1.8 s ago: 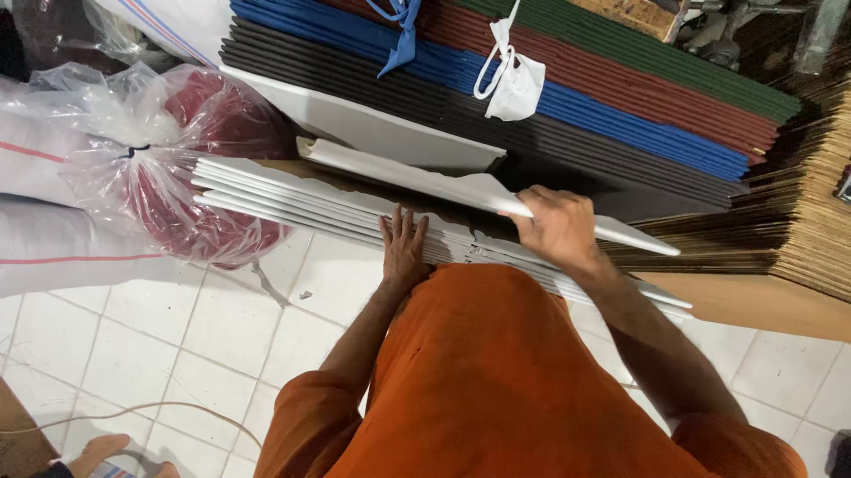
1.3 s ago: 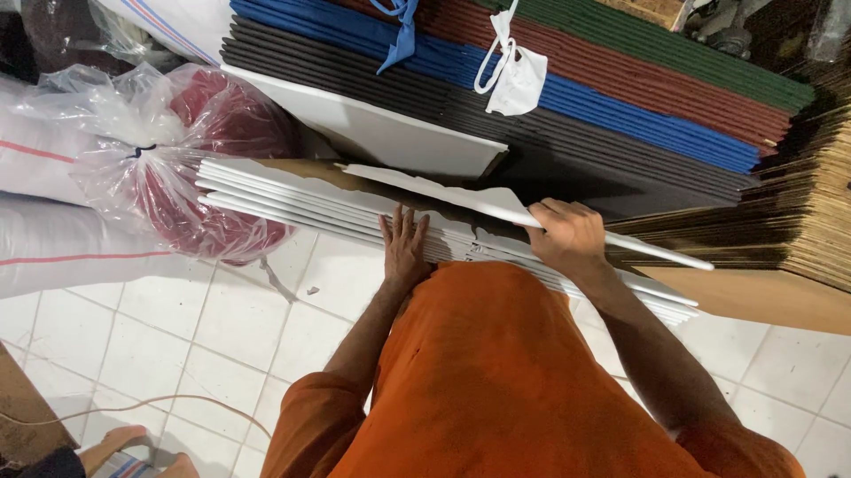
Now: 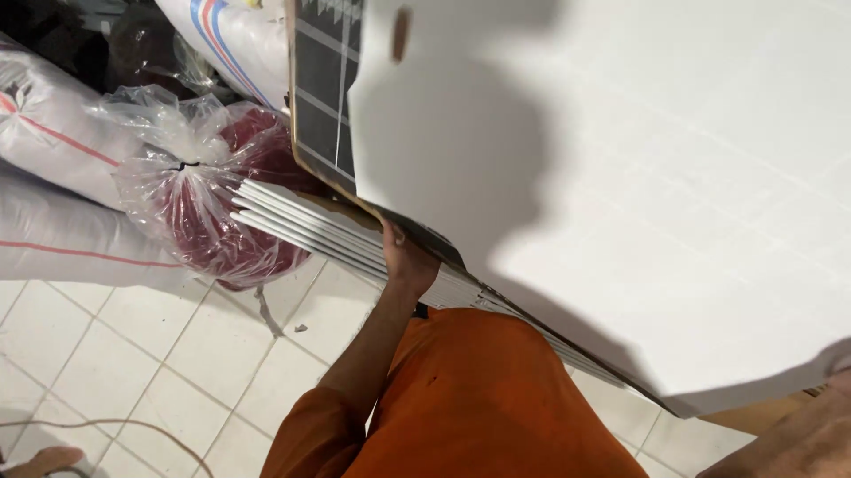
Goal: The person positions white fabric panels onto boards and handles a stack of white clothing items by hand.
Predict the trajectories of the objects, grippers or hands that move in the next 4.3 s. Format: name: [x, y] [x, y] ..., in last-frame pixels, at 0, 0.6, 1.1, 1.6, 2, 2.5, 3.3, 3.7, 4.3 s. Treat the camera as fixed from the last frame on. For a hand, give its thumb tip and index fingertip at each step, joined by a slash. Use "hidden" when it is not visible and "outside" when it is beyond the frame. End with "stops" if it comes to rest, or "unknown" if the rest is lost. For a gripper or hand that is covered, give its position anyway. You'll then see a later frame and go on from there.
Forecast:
board with white fabric panel and brown label: [585, 186] [685, 164] outside outside outside outside outside outside outside
left hand: [381, 215]/[425, 207] [432, 204]/[471, 182] [431, 213]/[462, 192] [442, 210]/[474, 196] [463, 209]/[502, 208] [462, 197]/[499, 187] [460, 193]/[492, 181] [458, 193]/[492, 179] [449, 199]/[478, 184]

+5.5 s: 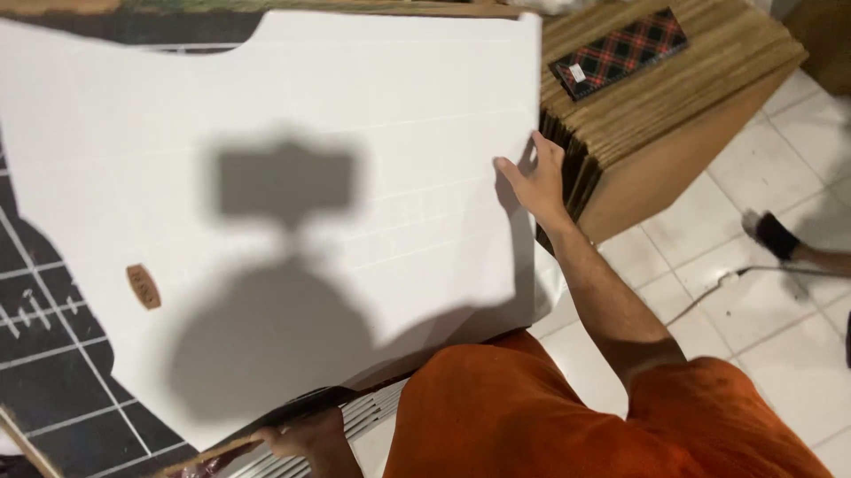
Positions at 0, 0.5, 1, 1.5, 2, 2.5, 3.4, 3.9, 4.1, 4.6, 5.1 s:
board with white fabric panel and brown label: [266, 219] [281, 249] [337, 268] [475, 290] [476, 298] [476, 298] hidden hidden hidden hidden hidden
single board with white fabric panel: [191, 451] [191, 451] [191, 451] [191, 451] [191, 451] [188, 407] hidden hidden hidden hidden hidden
stack of white fabric-covered boards: [332, 438] [332, 438] [332, 438] [332, 438] [332, 438] [332, 438] [309, 427] [306, 426] [304, 415] stops
stack of white fabric-covered boards: hidden [517, 294] [517, 294] [517, 294] [517, 294] [517, 294] [511, 300] [505, 297] [506, 297] [496, 288] [496, 288]
flat red and black plaid box: [618, 53] [618, 53] [618, 53] [618, 53] [618, 53] [618, 53] [618, 53] [618, 53] [618, 53] [618, 53] [604, 62]
left hand: [251, 428]/[271, 399] [256, 425]/[289, 389] [398, 392]/[363, 369] [407, 412]/[366, 373] [402, 405]/[356, 372] [403, 404]/[358, 373] [401, 401]/[368, 370] [404, 390]/[363, 360] [404, 386]/[360, 356] [395, 386]/[354, 354] [385, 388]/[357, 361]

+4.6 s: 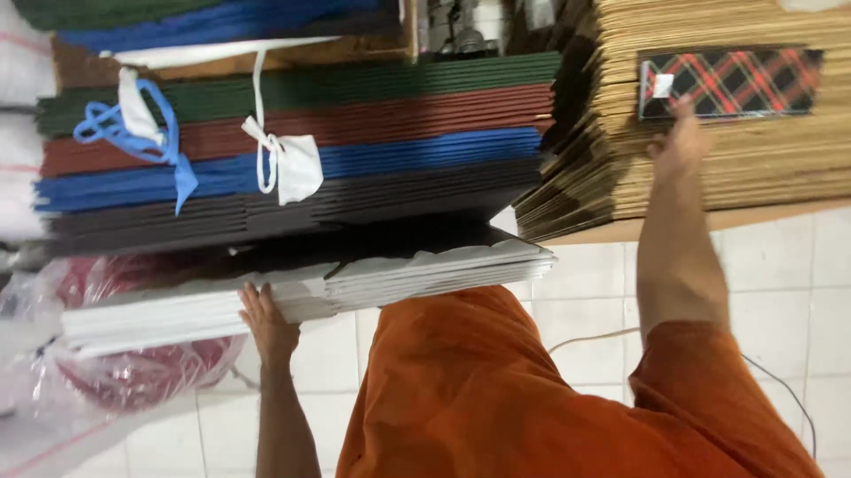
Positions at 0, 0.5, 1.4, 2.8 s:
stack of white fabric-covered boards: [197, 315] [202, 317] [189, 313] [159, 309]
flat red and black plaid box: [729, 84] [693, 77] [421, 34] [92, 196]
blue fabric strip with white scrap: [137, 130] [137, 130] [137, 130] [162, 141]
left hand: [298, 324]/[265, 282] [287, 323]/[267, 288] [277, 321]/[266, 274] [283, 300]/[265, 266]
right hand: [681, 96]/[679, 120] [680, 74]/[684, 85] [434, 135]/[436, 102] [195, 157]/[202, 156]

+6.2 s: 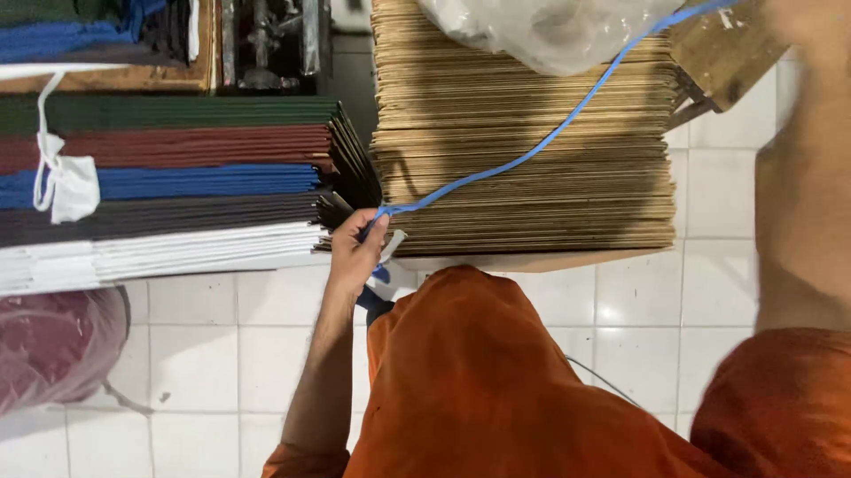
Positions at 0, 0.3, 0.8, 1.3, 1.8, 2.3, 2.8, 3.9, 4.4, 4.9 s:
stack of white fabric-covered boards: [33, 268] [33, 268] [33, 268] [33, 268] [33, 268] [33, 268] [33, 268] outside outside outside
stack of white fabric-covered boards: [206, 251] [206, 251] [206, 251] [206, 251] [206, 251] [206, 251] [206, 251] [222, 297] [221, 298] [239, 292]
blue fabric strip with white scrap: [532, 153] [510, 167] [524, 179] [547, 151] [529, 137] [519, 131] stops
clear plastic bag with white contents: [552, 29] outside outside outside outside outside hidden hidden hidden hidden
left hand: [383, 218]/[390, 222] [383, 229]/[386, 232] [388, 225]/[392, 230] [438, 146]/[440, 141] [410, 113]/[417, 114] [354, 246]/[352, 237] [334, 366]/[330, 361] outside outside [15, 263]/outside

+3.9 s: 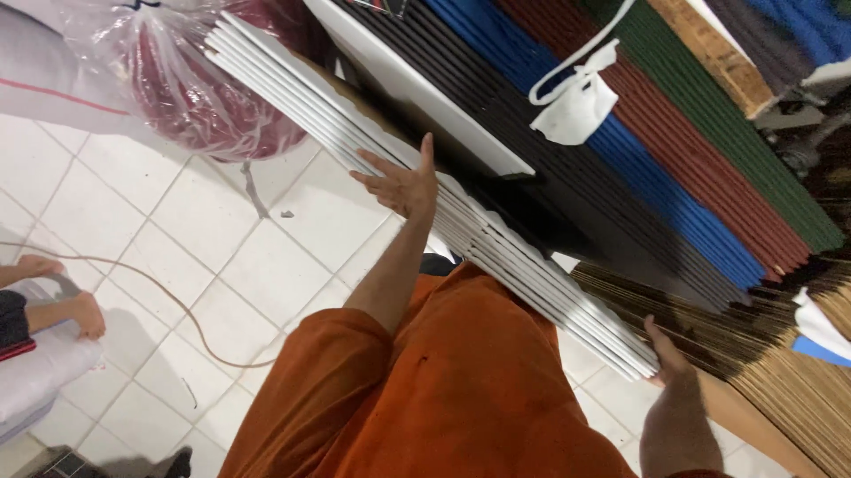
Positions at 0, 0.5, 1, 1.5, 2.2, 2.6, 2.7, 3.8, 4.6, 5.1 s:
stack of white fabric-covered boards: [339, 126] [349, 85] [354, 91] [335, 115] [375, 120] [388, 142] [401, 152] [421, 190] [420, 196] [411, 201]
stack of white fabric-covered boards: [565, 299] [551, 290] [553, 287] [537, 300] [547, 313] [523, 324] [527, 329] [547, 366] stops
blue fabric strip with white scrap: [824, 332] [824, 332] [824, 332] [824, 332] [824, 332] [824, 332] [824, 332] [820, 321] [848, 343] outside
left hand: [432, 138]/[359, 153] [452, 113]/[377, 115] [443, 128]/[381, 118] [415, 150]/[358, 137] [429, 132]/[372, 124] [448, 191]/[384, 193] [451, 201]/[390, 204] [440, 212]/[410, 214] [435, 224]/[406, 226] [436, 229]/[401, 230]
right hand: [649, 306]/[637, 333] [608, 324]/[602, 348] [612, 333]/[603, 349] [589, 326]/[582, 345] [632, 382]/[625, 403] [607, 403]/[607, 409] [609, 406]/[605, 406] [834, 330]/[827, 332] outside outside

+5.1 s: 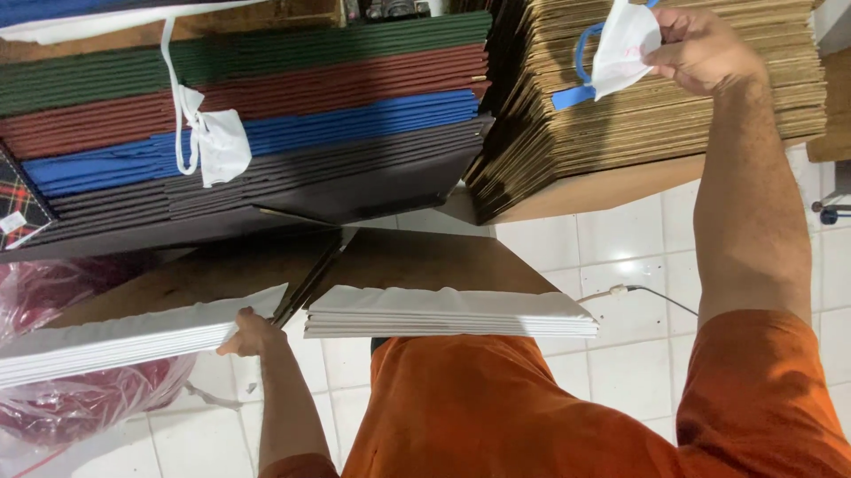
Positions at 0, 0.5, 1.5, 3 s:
stack of white fabric-covered boards: [133, 339] [119, 342] [117, 341] [364, 377]
stack of white fabric-covered boards: [449, 308] [449, 308] [434, 287] [408, 330]
blue fabric strip with white scrap: [612, 56] [588, 44] [571, 90] [571, 90]
left hand: [246, 314]/[227, 340] [245, 318]/[227, 341] [245, 323]/[209, 345] [486, 414]/[447, 416]
right hand: [644, 62]/[628, 31] outside [548, 302]/[519, 272] [493, 384]/[496, 366]

